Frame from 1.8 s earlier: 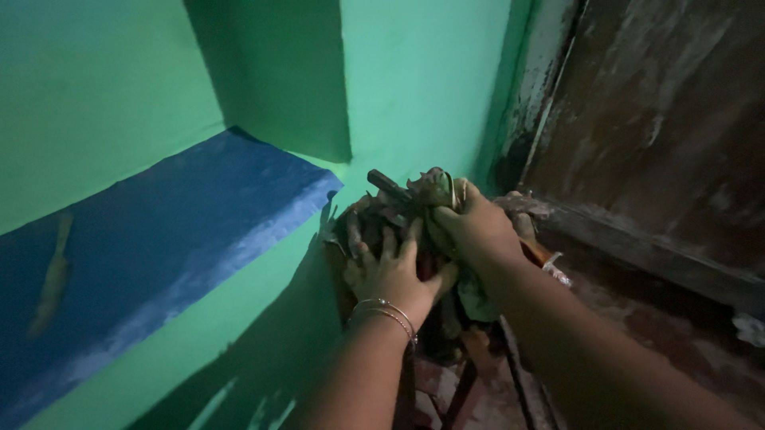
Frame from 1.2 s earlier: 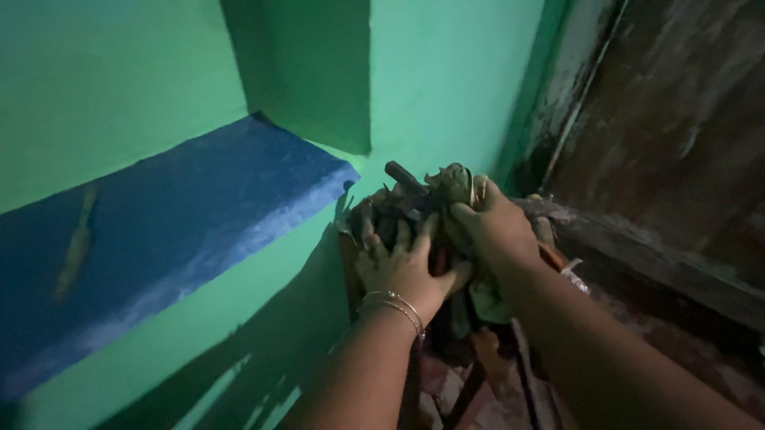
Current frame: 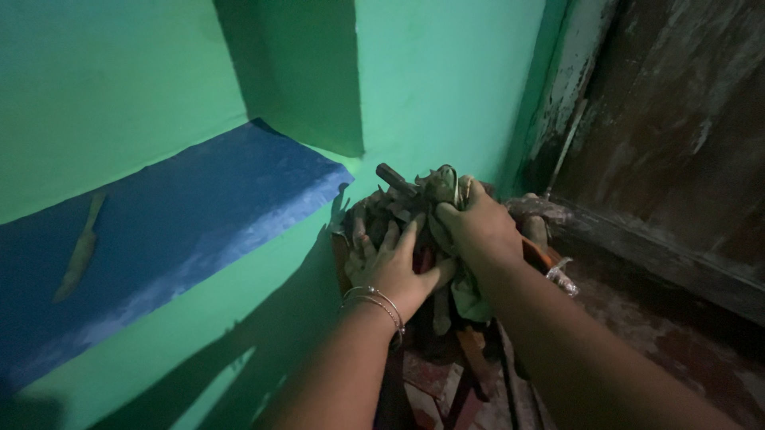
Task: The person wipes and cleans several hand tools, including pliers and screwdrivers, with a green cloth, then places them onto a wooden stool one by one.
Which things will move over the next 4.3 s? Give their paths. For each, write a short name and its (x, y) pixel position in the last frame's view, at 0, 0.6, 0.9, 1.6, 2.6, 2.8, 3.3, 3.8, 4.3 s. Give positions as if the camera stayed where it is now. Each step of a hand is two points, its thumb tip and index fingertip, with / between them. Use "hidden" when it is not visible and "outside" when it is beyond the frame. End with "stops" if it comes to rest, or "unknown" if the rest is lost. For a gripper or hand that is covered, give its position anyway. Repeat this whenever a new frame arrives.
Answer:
green cloth: (454, 241) (455, 242) (453, 240) (454, 237) (457, 242) (455, 241) (453, 239) (481, 237) (515, 224)
left hand: (450, 269)/(416, 213) (451, 267)/(417, 211) (448, 269)/(415, 211) (447, 270)/(414, 214) (446, 268)/(415, 214) (446, 266)/(415, 214) (448, 266)/(415, 215) (460, 221)/(447, 193) (477, 189)/(484, 209)
right hand: (441, 210)/(465, 184) (440, 208)/(465, 183) (442, 208)/(463, 185) (441, 209)/(463, 186) (443, 207)/(465, 182) (444, 206)/(467, 181) (448, 200)/(469, 184) (481, 181)/(488, 181) (513, 161)/(506, 185)

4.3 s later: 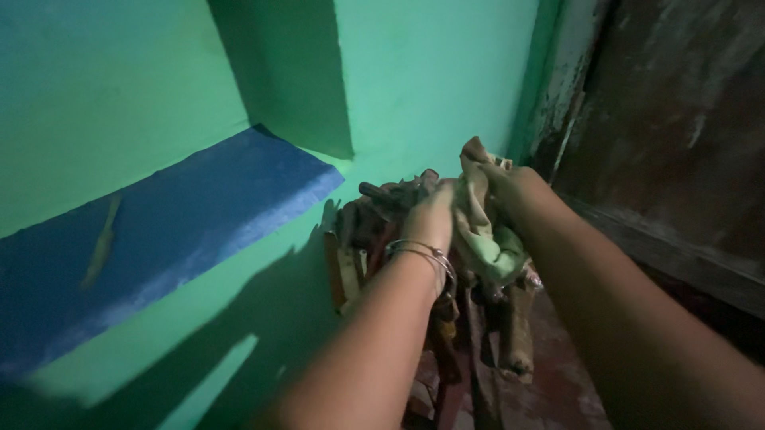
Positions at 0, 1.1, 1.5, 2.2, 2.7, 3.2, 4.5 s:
green cloth: (484, 221) (505, 189) (466, 149) (465, 160) (468, 164) (450, 169) (429, 189)
left hand: (444, 189)/(453, 207) (461, 197)/(463, 187) (442, 180)/(441, 180) (435, 213)/(436, 200) (437, 224)/(442, 226) (422, 221)/(425, 221) (414, 206)/(421, 212)
right hand: (480, 163)/(477, 185) (532, 134)/(537, 129) (426, 163)/(455, 144) (441, 176)/(468, 158) (459, 167)/(477, 148) (443, 181)/(457, 161) (431, 210)/(438, 190)

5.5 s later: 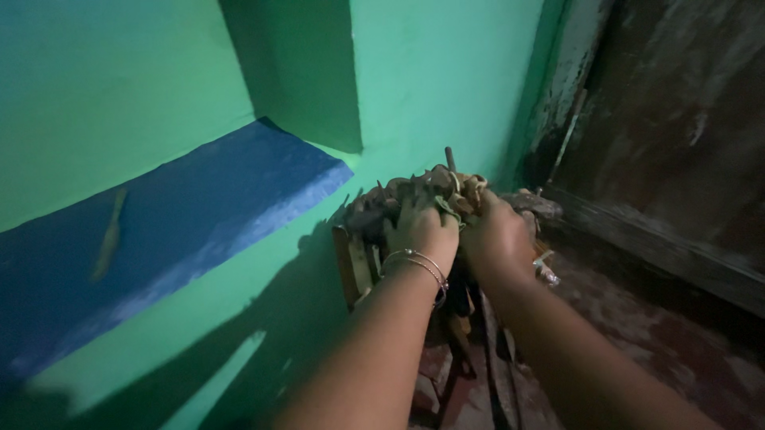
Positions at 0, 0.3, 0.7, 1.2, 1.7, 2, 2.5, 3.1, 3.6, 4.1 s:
slim dark metal hand tool: (452, 165) (448, 163) (443, 167) (433, 173) (431, 168) (427, 168) (427, 170) (429, 172) (437, 172) (435, 168)
left hand: (449, 211)/(441, 223) (444, 225)/(436, 225) (439, 237)/(438, 231) (434, 237)/(434, 207) (437, 232)/(432, 207) (436, 233)/(430, 208) (436, 238)/(429, 226) (436, 233)/(431, 213) (437, 230)/(431, 206) (437, 237)/(438, 205)
right hand: (465, 219)/(476, 195) (471, 230)/(471, 199) (455, 229)/(460, 200) (465, 238)/(465, 205) (452, 224)/(464, 193) (455, 226)/(466, 192) (455, 219)/(462, 194) (452, 224)/(469, 201) (456, 226)/(468, 199) (450, 222)/(465, 202)

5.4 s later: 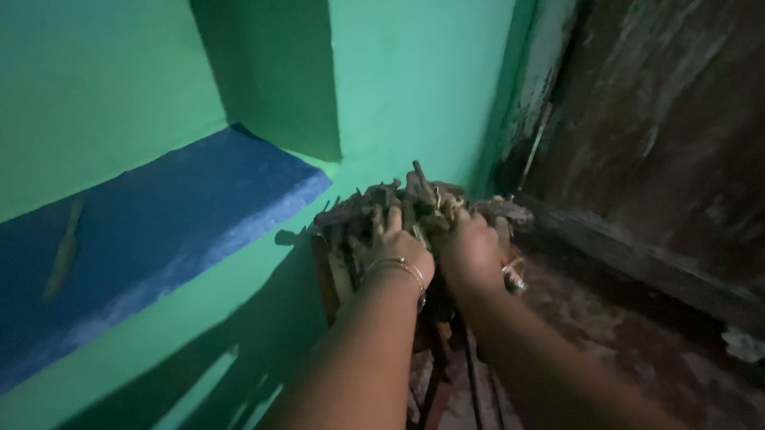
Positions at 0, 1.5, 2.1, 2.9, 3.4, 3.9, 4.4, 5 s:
green cloth: (440, 213) (465, 200) (425, 228) (418, 234) (450, 190) (471, 185) (479, 209) (471, 202)
slim dark metal hand tool: (422, 179) (441, 167) hidden hidden hidden (430, 216) (438, 235) (435, 225)
left hand: (413, 253)/(406, 225) (429, 192)/(424, 195) (392, 188)/(405, 185) (389, 186)/(419, 191) (432, 202)/(438, 199) (447, 246)/(436, 208) (449, 242)/(459, 231) (440, 250)/(440, 257)
right hand: (443, 233)/(458, 218) (456, 207)/(459, 196) (425, 241)/(432, 209) (434, 245)/(439, 223) (453, 199)/(453, 178) (461, 178)/(468, 181) (486, 197)/(463, 207) (455, 186)/(454, 192)

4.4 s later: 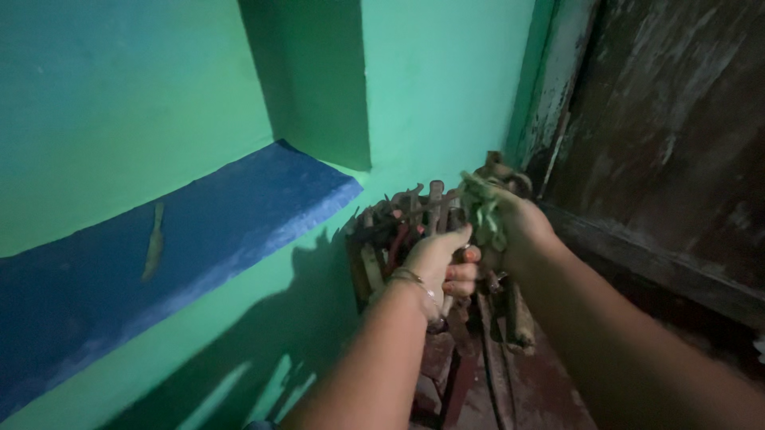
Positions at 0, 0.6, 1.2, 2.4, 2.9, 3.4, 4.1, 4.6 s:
green cloth: (493, 205) (485, 199) (496, 208) (482, 228) (481, 229) (449, 271) (453, 237) (426, 217)
left hand: (466, 233)/(475, 224) (459, 242)/(460, 249) (464, 249)/(462, 260) (455, 253)/(453, 264) (452, 226)/(460, 236) (428, 190)/(443, 200) (412, 197)/(422, 198) (416, 201)/(428, 199)
right hand: (498, 194)/(478, 204) (471, 185)/(470, 192) (488, 193)/(486, 209) (465, 226)/(470, 230) (473, 230)/(480, 223) (429, 263)/(425, 236) (418, 236)/(414, 214) (437, 239)/(439, 226)

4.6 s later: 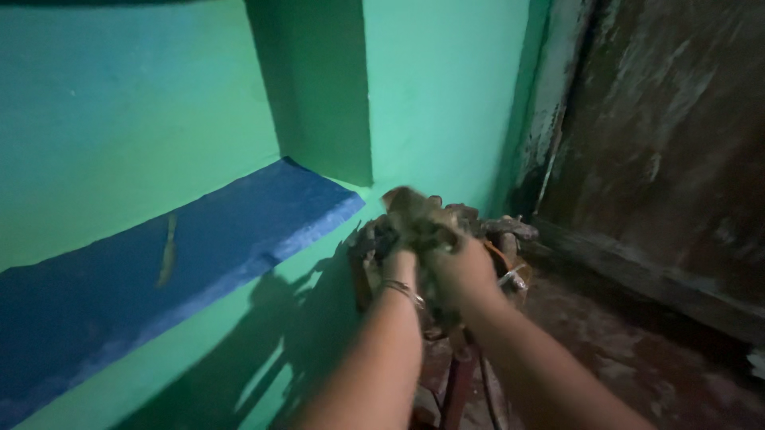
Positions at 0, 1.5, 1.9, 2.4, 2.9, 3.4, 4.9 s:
green cloth: (424, 233) (454, 234) (473, 218) (453, 218) (452, 226) (448, 219) (409, 244)
left hand: (415, 218)/(426, 216) (427, 255)/(427, 246) (454, 256)/(455, 235) (424, 246)/(422, 231) (422, 230)/(429, 239) (434, 237)/(443, 241) (261, 218)/(256, 212)
right hand: (435, 253)/(436, 241) (459, 241)/(468, 223) (462, 225)/(472, 212) (438, 225)/(452, 241) (442, 242)/(447, 237) (452, 250)/(460, 230) (412, 266)/(420, 237)

